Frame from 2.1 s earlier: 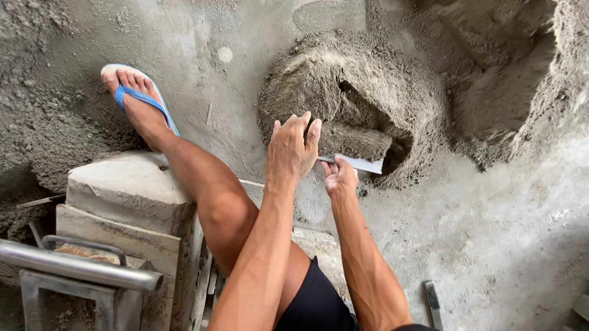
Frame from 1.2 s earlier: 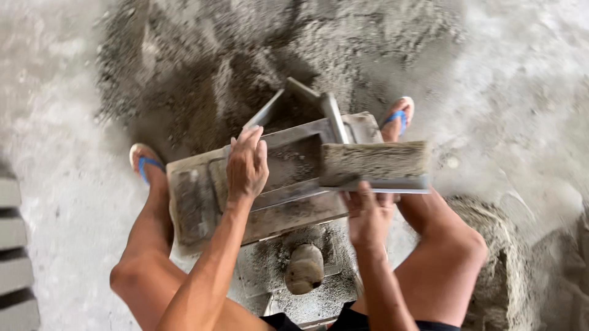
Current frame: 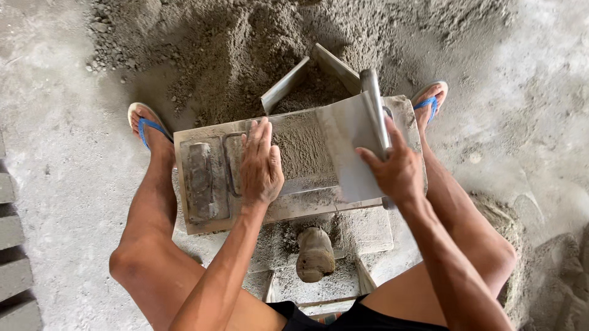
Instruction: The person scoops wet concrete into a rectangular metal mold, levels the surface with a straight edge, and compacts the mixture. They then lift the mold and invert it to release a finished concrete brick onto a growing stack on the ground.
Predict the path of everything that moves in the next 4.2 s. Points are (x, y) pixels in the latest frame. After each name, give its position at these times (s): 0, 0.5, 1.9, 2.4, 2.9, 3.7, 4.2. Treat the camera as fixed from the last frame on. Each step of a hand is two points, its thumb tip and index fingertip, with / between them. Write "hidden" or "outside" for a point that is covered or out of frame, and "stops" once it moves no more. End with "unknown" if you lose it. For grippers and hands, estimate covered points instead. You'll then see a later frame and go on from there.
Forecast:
flat metal scraper: (354, 147) (382, 128) (392, 115) (410, 131) (487, 312) outside (389, 200)
left hand: (277, 153)/(273, 128) (274, 153)/(271, 127) (283, 157)/(282, 130) (307, 158)/(313, 130) (584, 321)/(585, 317) outside (305, 144)/(305, 123)
right hand: (357, 157)/(384, 125) (380, 132)/(397, 116) (392, 131)/(412, 122) (415, 153)/(434, 151) (494, 322)/(495, 324) outside (409, 204)/(417, 188)

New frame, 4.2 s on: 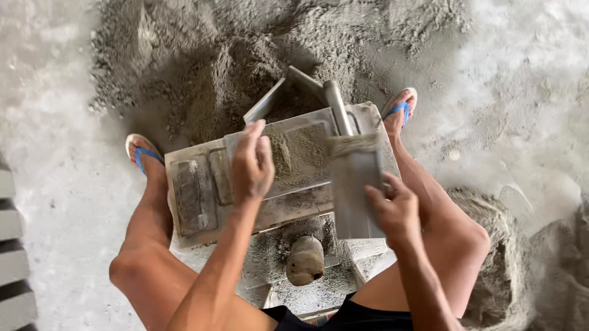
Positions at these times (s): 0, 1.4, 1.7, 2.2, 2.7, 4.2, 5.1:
flat metal scraper: (356, 188) (339, 154) (343, 137) (363, 151) (271, 176) hidden hidden
left hand: (271, 143)/(270, 126) (246, 154)/(244, 133) (250, 155)/(249, 133) (244, 157)/(240, 134) (221, 165)/(221, 140) (533, 219)/(526, 209) (204, 186)/(184, 198)
right hand: (373, 189)/(380, 175) (336, 152)/(359, 125) (354, 135)/(367, 124) (354, 151)/(370, 141) (273, 181)/(288, 163) (560, 251)/(579, 242) (318, 173)/(315, 155)

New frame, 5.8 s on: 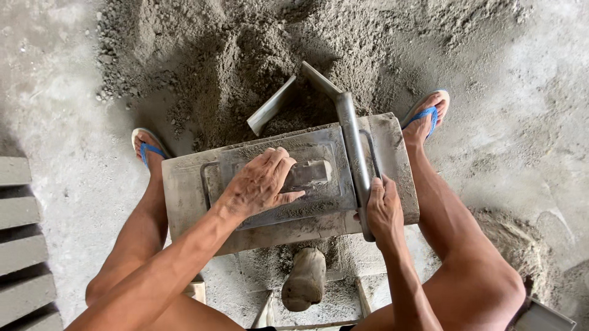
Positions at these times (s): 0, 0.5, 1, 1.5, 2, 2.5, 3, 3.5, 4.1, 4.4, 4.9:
steel pipe: (356, 165) (356, 164) (369, 202) (301, 221) (283, 179) (300, 211) (309, 216) (297, 211) (308, 212) (298, 214) (371, 208)
press lid with block handle: (290, 177) (292, 173) (285, 172) (268, 194) (268, 192) (266, 185) (270, 182) (270, 184) (269, 184) (270, 189) (280, 183)
left hand: (305, 198)/(291, 168) (305, 197)/(294, 165) (313, 191)/(298, 152) (273, 218)/(251, 166) (273, 220)/(253, 166) (274, 218)/(254, 167) (272, 217)/(253, 167) (275, 219)/(254, 168) (272, 220)/(250, 170) (273, 217)/(250, 170) (226, 171)/(213, 155)
right hand: (379, 181)/(379, 180) (374, 199)/(381, 183) (359, 195)/(370, 164) (269, 188)/(284, 205) (250, 201)/(273, 189) (280, 198)/(291, 209) (282, 196)/(292, 214) (273, 203)/(287, 216) (284, 200)/(298, 217) (272, 199)/(284, 215) (354, 184)/(354, 209)

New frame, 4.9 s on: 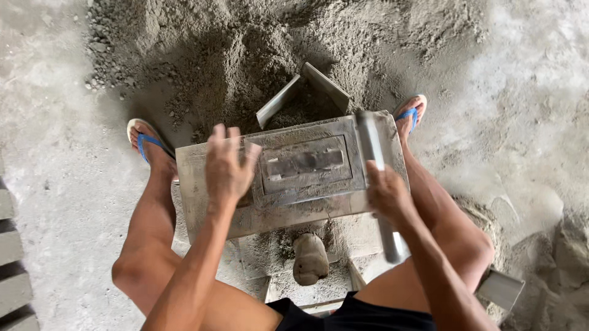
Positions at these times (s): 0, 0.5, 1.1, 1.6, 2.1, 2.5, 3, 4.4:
rectangular metal mold with handles: (306, 164) (305, 166) (316, 208) (305, 179) (327, 278) (323, 248) (314, 247) (314, 247)
steel pipe: (379, 186) (389, 149) stops
press lid with block handle: (305, 164) (305, 166) (316, 209) (302, 179) (327, 283) (327, 285) (327, 285) (218, 197)
fresh concrete brick: hidden hidden hidden hidden (321, 242) (321, 269) stops
left hand: (261, 152)/(242, 139) (229, 151)/(233, 166) (242, 212)/(249, 224) (256, 124)/(247, 135) (252, 259)/(256, 275) (266, 237)/(267, 241) (259, 247)/(260, 258) (233, 198)/(214, 193)
right hand: (370, 164)/(367, 186) (386, 158)/(394, 137) (355, 147)/(352, 145) (373, 172)/(366, 174) (399, 234)/(391, 243) (379, 233)/(375, 241) (386, 229)/(382, 229) (228, 180)/(216, 173)

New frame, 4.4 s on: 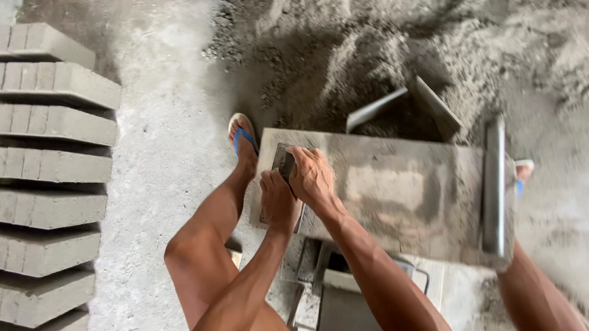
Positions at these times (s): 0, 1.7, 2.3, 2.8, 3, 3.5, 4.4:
press lid with block handle: (283, 184) (296, 175) stops
fresh concrete brick: (354, 305) (335, 181) hidden hidden hidden outside (85, 44)
dark rectangular base plate: hidden hidden hidden hidden hidden outside (96, 45)
left hand: (296, 190)/(281, 179) (204, 158)/(272, 161) unknown

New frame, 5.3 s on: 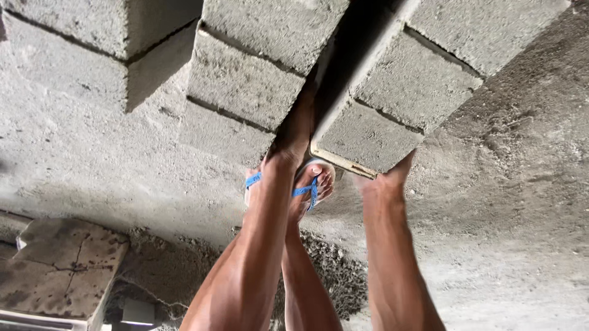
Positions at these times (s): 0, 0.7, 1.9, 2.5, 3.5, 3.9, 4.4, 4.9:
fresh concrete brick: (370, 136) (388, 135) hidden hidden hidden hidden hidden hidden
dark rectangular base plate: (341, 162) (337, 326) outside outside outside outside outside outside
left hand: (317, 88)/(315, 94) (276, 213)/(276, 186) outside outside outside outside outside outside
right hand: (401, 151)/(380, 155) outside unknown

